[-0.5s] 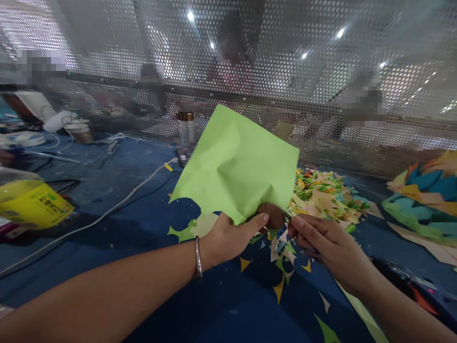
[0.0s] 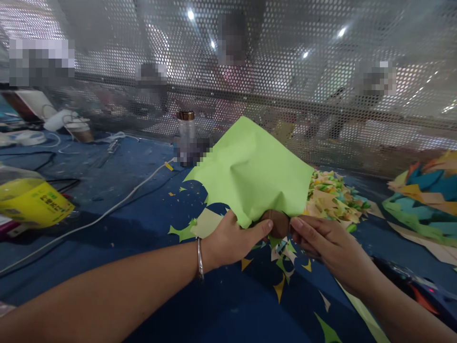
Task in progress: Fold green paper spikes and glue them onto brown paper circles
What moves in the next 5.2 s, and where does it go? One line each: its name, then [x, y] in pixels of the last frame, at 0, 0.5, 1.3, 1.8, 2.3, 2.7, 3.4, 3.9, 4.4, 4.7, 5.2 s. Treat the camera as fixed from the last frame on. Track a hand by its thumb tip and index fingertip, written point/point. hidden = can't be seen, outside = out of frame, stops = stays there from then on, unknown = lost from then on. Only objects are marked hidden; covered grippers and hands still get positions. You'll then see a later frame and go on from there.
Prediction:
green paper sheet: [253, 169] [267, 173] [274, 172] [279, 171] [283, 164] [272, 170] [275, 170] [295, 180] [300, 174] [303, 179] [302, 175]
brown paper circle: [272, 218] [272, 221] [273, 226] [273, 230] [271, 220] [264, 215] [266, 215] [275, 226] stops
small scissors: [291, 224] [289, 224] [285, 216] [298, 216] [294, 211] [290, 212] [291, 223] [291, 225] [289, 220] stops
right hand: [289, 219]/[299, 246] [286, 218]/[296, 246] [287, 216]/[291, 243] [279, 226]/[284, 232] [284, 217]/[284, 230] [291, 213]/[285, 228] [290, 217]/[286, 240] [289, 220]/[289, 244] [287, 220]/[291, 243] stops

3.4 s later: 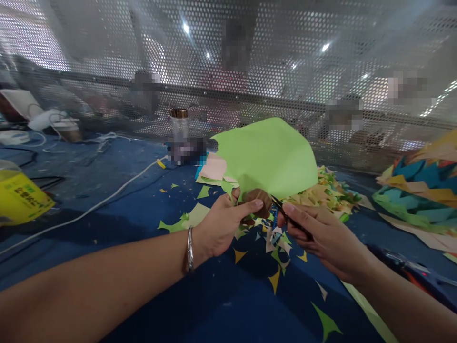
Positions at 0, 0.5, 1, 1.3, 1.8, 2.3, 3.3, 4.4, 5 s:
green paper sheet: [266, 157] [285, 165] [289, 160] [293, 163] [291, 159] [302, 156] [316, 154] [309, 151] [300, 154]
brown paper circle: [258, 203] [267, 214] [266, 212] [265, 212] [266, 211] [264, 210] [263, 210] [261, 208] [258, 206]
left hand: [270, 201]/[263, 201] [281, 216]/[274, 211] [279, 214]/[272, 213] [284, 215]/[271, 210] [281, 214]/[272, 213] [282, 214]/[272, 206] [278, 214]/[273, 208] [278, 212]/[273, 209] [272, 208]/[269, 205]
right hand: [281, 201]/[279, 229] [280, 203]/[282, 232] [278, 205]/[284, 232] [278, 205]/[285, 230] [280, 206]/[287, 231] [280, 206]/[288, 231] [278, 206]/[288, 230] [273, 212]/[286, 230] [270, 218]/[289, 231]

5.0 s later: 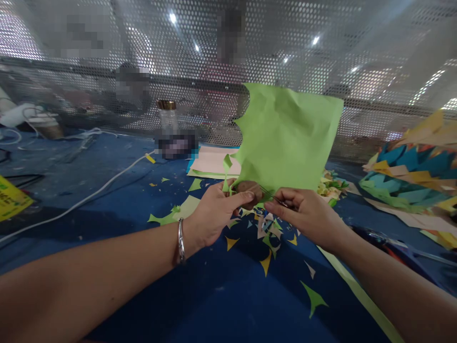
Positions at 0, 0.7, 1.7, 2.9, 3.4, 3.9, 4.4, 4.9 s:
green paper sheet: [287, 139] [289, 154] [292, 161] [278, 171] [273, 172] [279, 171] [297, 164] [300, 170]
brown paper circle: [248, 193] [254, 201] [255, 195] [246, 189] [248, 189] [256, 199] stops
small scissors: [276, 200] [275, 193] [275, 189] [266, 192] [274, 195] stops
left hand: [261, 194]/[259, 192] [271, 210]/[268, 201] [269, 199]/[267, 195] [259, 187]/[256, 187] [261, 191]/[258, 187] [266, 201]/[268, 199] [271, 206]/[262, 203] [273, 204]/[264, 200]
right hand: [260, 205]/[280, 217] [260, 203]/[264, 208] [260, 196]/[267, 209] [266, 190]/[272, 216] [270, 187]/[277, 213] [269, 189]/[279, 216] stops

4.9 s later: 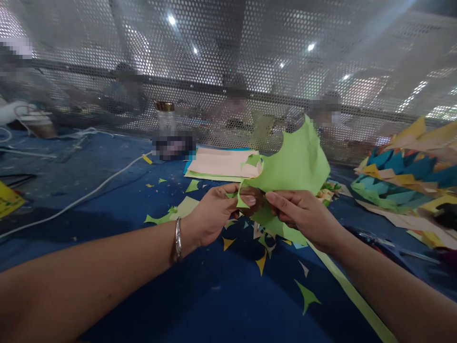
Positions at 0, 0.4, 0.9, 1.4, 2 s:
green paper sheet: [294, 171] [293, 175] [289, 182] [287, 185] [289, 198]
left hand: [269, 205]/[260, 200] [266, 206]/[262, 199] [268, 210]/[256, 204] [267, 212]/[259, 208] [273, 216]/[262, 208]

